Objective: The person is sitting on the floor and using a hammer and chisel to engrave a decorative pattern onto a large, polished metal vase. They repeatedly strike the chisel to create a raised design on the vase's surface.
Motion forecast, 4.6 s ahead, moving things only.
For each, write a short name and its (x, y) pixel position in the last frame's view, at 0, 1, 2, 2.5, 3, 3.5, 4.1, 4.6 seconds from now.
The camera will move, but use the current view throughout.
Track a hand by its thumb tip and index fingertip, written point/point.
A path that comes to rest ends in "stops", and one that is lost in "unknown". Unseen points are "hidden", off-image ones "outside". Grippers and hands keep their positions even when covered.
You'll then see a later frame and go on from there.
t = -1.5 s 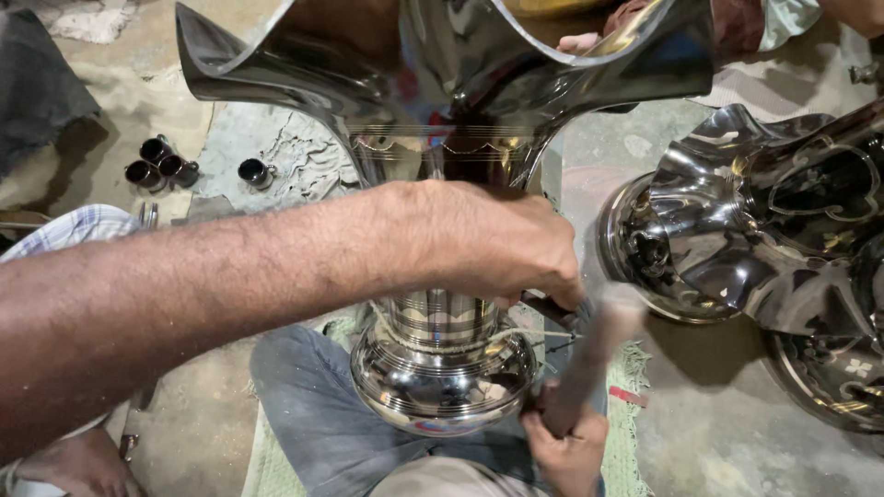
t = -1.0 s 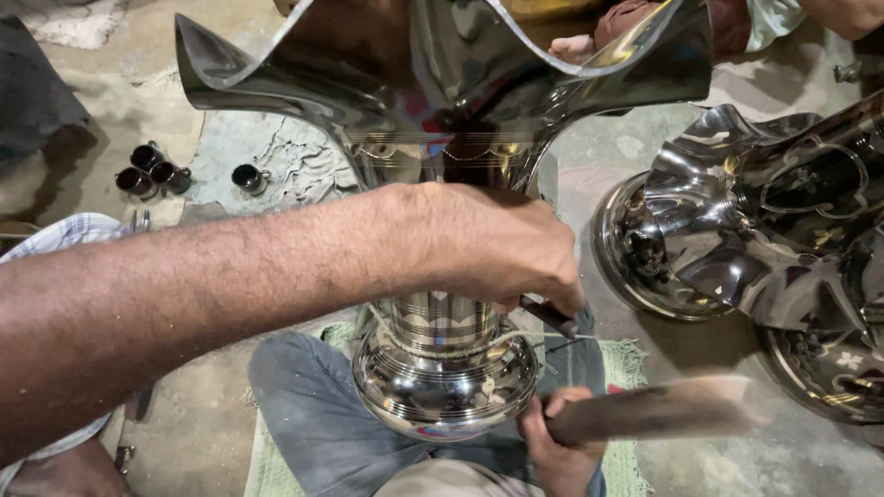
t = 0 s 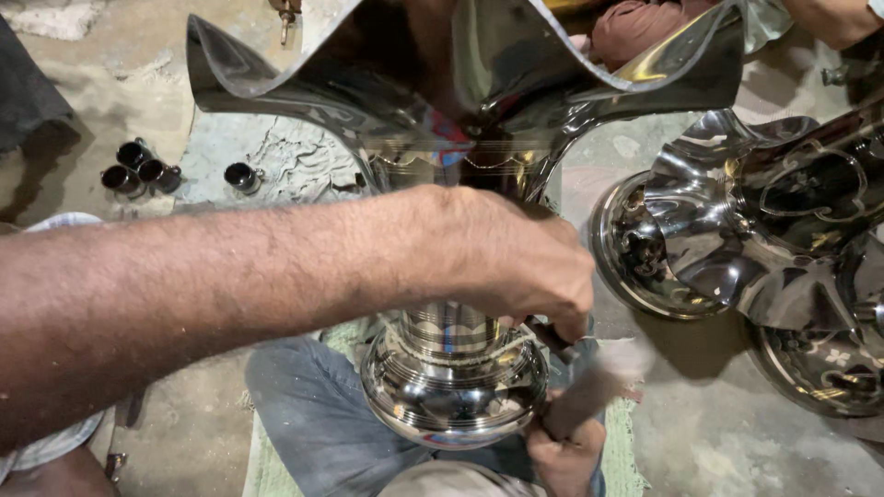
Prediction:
wooden mallet stick: (591, 391) (602, 395) (636, 364) (649, 381) (671, 402) (695, 415) (662, 418) (617, 388)
small metal chisel: (546, 335) (538, 337) (567, 310) (568, 313) (567, 309) (563, 312) (558, 324) (553, 328)
left hand: (530, 326)/(557, 341) (518, 324)/(541, 336) (538, 319)/(596, 319) (538, 317)/(589, 316) (546, 303)/(591, 318) (543, 305)/(585, 313) (531, 318)/(578, 331) (529, 322)/(574, 335)
right hand: (537, 423)/(554, 409) (540, 394)/(548, 405) (546, 403)/(562, 407) (551, 407)/(564, 415) (547, 409)/(563, 413) (549, 410)/(567, 414) (548, 406)/(564, 407) (544, 404)/(554, 404)

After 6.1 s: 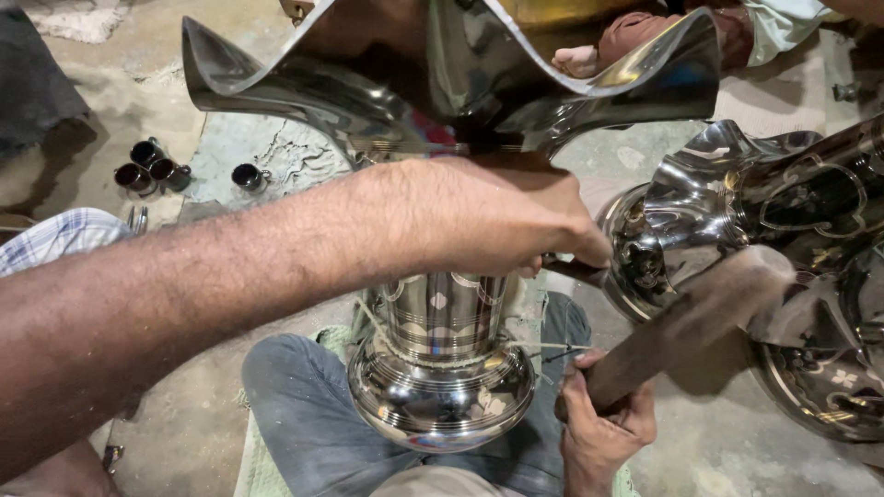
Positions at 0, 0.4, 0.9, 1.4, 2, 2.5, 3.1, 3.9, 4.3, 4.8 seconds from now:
wooden mallet stick: (677, 331) (620, 316) (618, 310) (717, 317) (703, 287) (687, 272) (752, 221) (703, 183) (663, 194) (577, 231)
small metal chisel: (569, 268) (566, 278) (562, 269) (556, 260) (546, 253) (533, 248) (517, 241) (501, 241) (492, 244) (475, 250)
left hand: (535, 271)/(611, 263) (525, 267)/(594, 282) (523, 265)/(603, 261) (509, 259)/(595, 249) (492, 234)/(587, 233) (495, 244)/(573, 221) (465, 248)/(534, 212) (468, 263)/(502, 219) (452, 271)/(483, 228) (458, 271)/(473, 232)
right hand: (572, 370)/(602, 363) (560, 358)/(581, 345) (576, 362)/(597, 351) (593, 363)/(635, 328) (617, 348)/(657, 316) (635, 337)/(666, 294) (668, 339)/(709, 261) (661, 327)/(697, 239) (644, 323)/(664, 223) (670, 338)/(658, 240)

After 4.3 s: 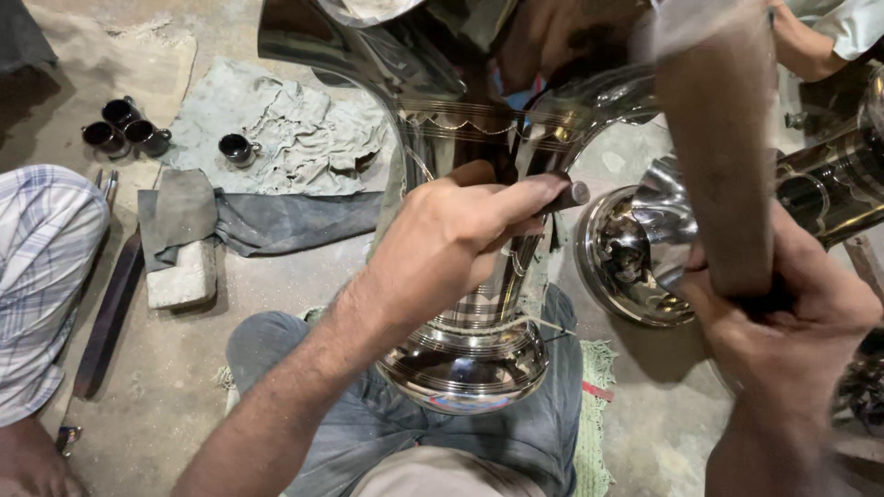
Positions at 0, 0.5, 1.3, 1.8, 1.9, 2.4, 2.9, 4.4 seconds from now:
wooden mallet stick: (721, 159) (628, 195) (597, 198) (609, 170) (587, 228) (589, 216) (678, 322) (662, 212)
small metal chisel: (559, 199) (543, 203) (517, 220) (530, 221) (511, 220) (408, 219) (427, 178) (466, 199)
left hand: (513, 224)/(555, 183) (522, 224)/(545, 186) (515, 230)/(532, 190) (521, 241)/(529, 203) (519, 241)/(531, 204) (460, 212)/(451, 189) (443, 207)/(427, 149) (462, 231)/(470, 178)
right hand: (688, 272)/(724, 181) (704, 288)/(706, 200) (713, 265)/(701, 188) (727, 267)/(726, 178) (740, 291)/(707, 194) (689, 276)/(687, 233) (549, 305)/(569, 296) (659, 348)/(682, 321)

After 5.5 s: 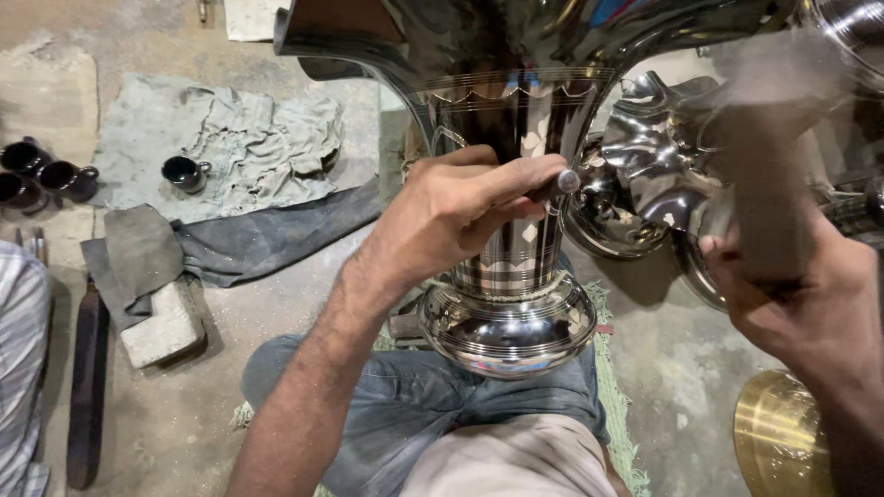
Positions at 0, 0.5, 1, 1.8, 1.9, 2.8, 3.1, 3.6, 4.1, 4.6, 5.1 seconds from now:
large polished metal vase with wavy rim: (508, 131) (508, 131) (508, 131) (508, 131) (508, 131) (508, 131) (508, 131) (508, 131) (508, 131) (543, 161) (592, 146)
wooden mallet stick: (773, 173) (664, 223) (657, 244) (656, 269) (793, 314) (636, 245) (645, 244) (607, 331) hidden hidden hidden
small metal chisel: (555, 186) (536, 205) (540, 216) (526, 229) (537, 235) (492, 219) (479, 204) outside outside outside outside
left hand: (535, 213)/(557, 161) (519, 221)/(563, 188) (501, 210)/(575, 201) (510, 214)/(560, 216) (505, 210)/(559, 218) (476, 219)/(525, 197) (460, 207)/(493, 187) outside outside outside outside
right hand: (718, 258)/(744, 232) (708, 263)/(721, 238) (686, 265)/(703, 247) (699, 274)/(724, 270) (701, 273)/(724, 265) (694, 275)/(720, 259) (701, 277)/(719, 248) (603, 353)/(610, 329) (746, 142)/(759, 97) outside (756, 21)/outside

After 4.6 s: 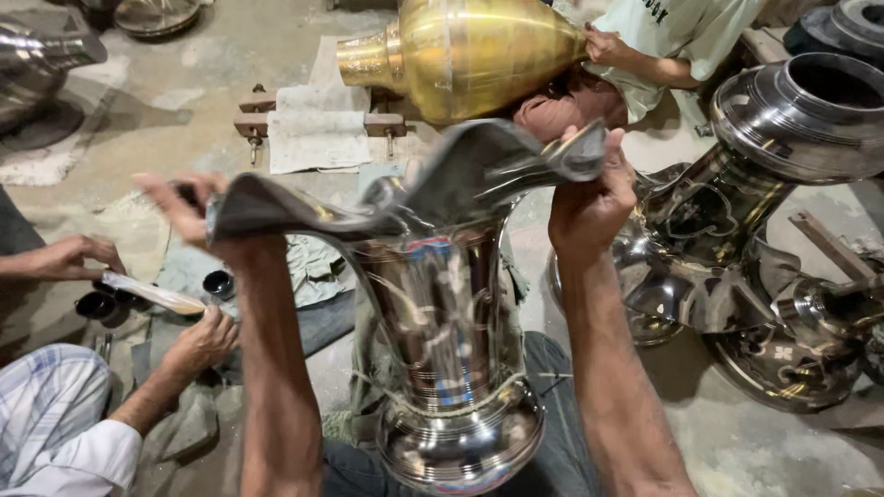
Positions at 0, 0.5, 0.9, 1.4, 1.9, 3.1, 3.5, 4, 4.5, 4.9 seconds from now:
large polished metal vase with wavy rim: (431, 283) (472, 268) (450, 280) (441, 265) (451, 240) stops
wooden mallet stick: hidden hidden hidden hidden hidden (661, 334) (665, 237) (583, 223) (553, 251) (559, 251)
small metal chisel: (189, 193) (266, 144) (234, 164) (194, 189) (155, 213) (432, 250) (487, 264) (487, 266) (490, 264) (492, 261)
left hand: (105, 174)/(180, 187) (210, 123)/(265, 154) (123, 185)/(192, 213) (208, 102)/(233, 172) (116, 187)/(134, 181) (450, 269)/(436, 226) (493, 278)/(486, 246) (485, 277)/(484, 249) (471, 289)/(477, 281) (489, 280)/(489, 255)
right hand: (627, 131)/(591, 126) (610, 155)/(591, 140) (577, 134)/(567, 119) (575, 146)/(549, 124) (603, 366)/(608, 342) (646, 393)/(632, 372) (657, 319)/(654, 291) (652, 275)/(654, 243) (645, 277)/(636, 250) (637, 264)/(639, 244)

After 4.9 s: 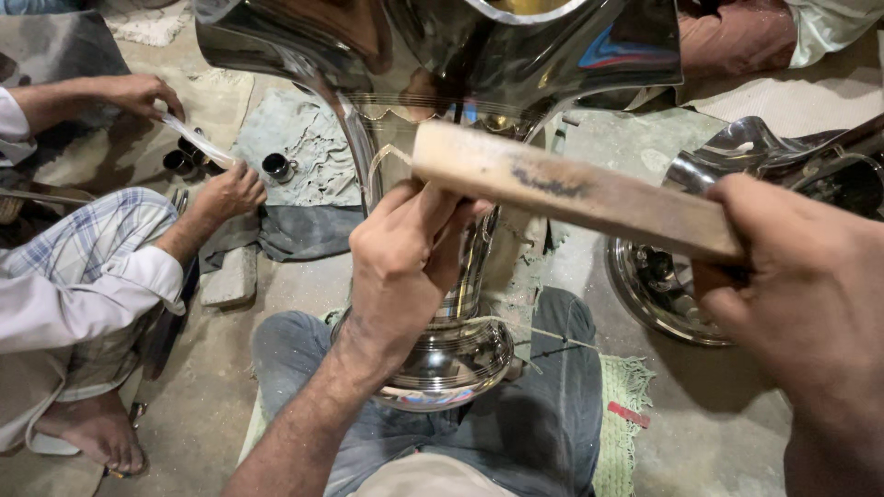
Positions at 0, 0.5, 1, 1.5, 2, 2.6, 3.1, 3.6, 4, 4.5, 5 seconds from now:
wooden mallet stick: (587, 196) (637, 140) (588, 170) (598, 151) (774, 122) (611, 184) (652, 172) (622, 214) (627, 202) (609, 224) (755, 194)
small metal chisel: (478, 184) (483, 181) (485, 185) (502, 176) (484, 179) (484, 186) (502, 183) (510, 192) (519, 201) (526, 212) (531, 221)
left hand: (472, 208)/(471, 173) (482, 204)/(473, 166) (485, 209)/(482, 172) (489, 207)/(496, 161) (482, 209)/(483, 162) (485, 208)/(482, 168) (489, 219)/(497, 167) (494, 219)/(501, 176) (483, 218)/(518, 171) (484, 218)/(518, 213) (478, 225)/(539, 200)
right hand: (693, 238)/(704, 209) (690, 237)/(705, 206) (666, 240)/(676, 206) (646, 244)/(656, 212) (690, 231)/(694, 208) (692, 271)/(697, 184) (684, 279)/(698, 200) (689, 298)/(700, 212) (657, 297)/(675, 225) (647, 299)/(667, 245) (634, 306)/(651, 268)

